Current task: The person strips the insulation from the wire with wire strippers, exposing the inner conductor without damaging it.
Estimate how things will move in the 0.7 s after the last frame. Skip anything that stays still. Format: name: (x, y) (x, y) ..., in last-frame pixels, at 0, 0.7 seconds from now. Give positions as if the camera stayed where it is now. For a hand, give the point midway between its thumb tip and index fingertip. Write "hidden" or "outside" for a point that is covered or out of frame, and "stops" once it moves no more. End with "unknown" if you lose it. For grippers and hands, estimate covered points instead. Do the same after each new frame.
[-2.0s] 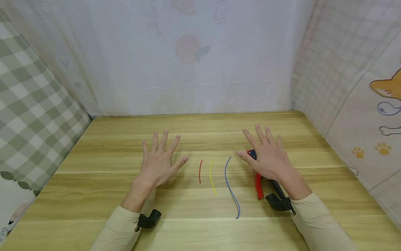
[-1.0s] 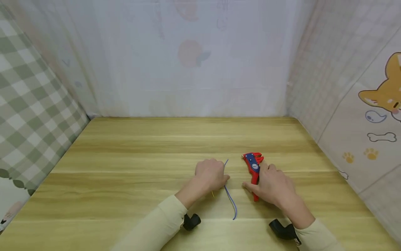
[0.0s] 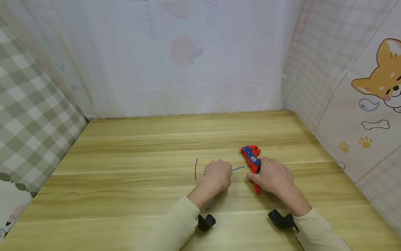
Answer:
red and blue wire stripper: (254, 161) (259, 146)
long blue wire: (234, 169) (223, 163)
left hand: (229, 180) (226, 167)
right hand: (261, 175) (264, 155)

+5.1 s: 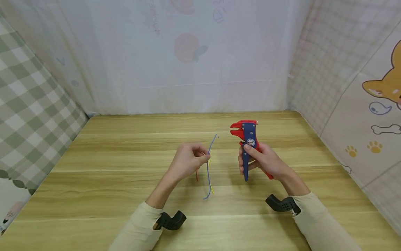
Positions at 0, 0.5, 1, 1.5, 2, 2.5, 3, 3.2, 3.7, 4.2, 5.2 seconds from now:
red and blue wire stripper: (251, 142) (249, 142) (248, 143) (246, 145) (246, 145) (246, 144) (244, 146) (244, 146) (243, 146) (244, 146) (240, 151)
long blue wire: (207, 166) (218, 175) (224, 183) stops
yellow wire: (210, 181) (210, 181) (210, 181) (210, 181) (210, 181) (210, 181) (210, 173) (211, 171) (209, 161) (207, 154) (206, 148)
left hand: (213, 158) (222, 166) (227, 173) (228, 171) (227, 170) (213, 167) (210, 175) (209, 175) (207, 168) (209, 156) (207, 148)
right hand: (246, 151) (246, 151) (244, 152) (243, 153) (243, 153) (243, 154) (242, 154) (241, 155) (241, 155) (241, 155) (236, 163)

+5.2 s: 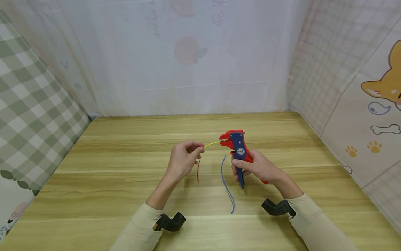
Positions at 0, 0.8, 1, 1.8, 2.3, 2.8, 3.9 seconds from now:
yellow wire: (204, 147) (206, 149) (206, 149) (204, 150) (204, 153) (202, 155) (201, 157)
left hand: (208, 149) (211, 151) (211, 151) (211, 151) (210, 155) (210, 157) (208, 159)

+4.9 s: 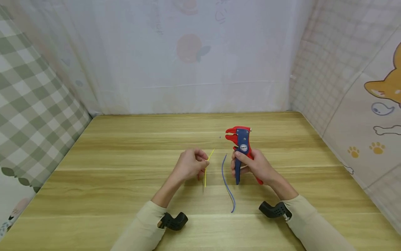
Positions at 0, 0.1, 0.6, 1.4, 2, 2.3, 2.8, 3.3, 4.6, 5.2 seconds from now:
red and blue wire stripper: (244, 148) (243, 148) (243, 148) (242, 149) (240, 149) (240, 150) (240, 150) (237, 155) (236, 159) (236, 160)
short red wire: (198, 176) (198, 176) (198, 176) (198, 176) (198, 168) (198, 165) (199, 156) (203, 150) (208, 151) (207, 151)
left hand: (211, 164) (211, 164) (214, 166) (206, 161) (201, 171) (195, 171) (201, 159) (206, 154) (210, 155) (209, 155)
right hand: (239, 156) (238, 156) (238, 156) (237, 157) (236, 158) (235, 158) (235, 158) (231, 164) (231, 170) (231, 171)

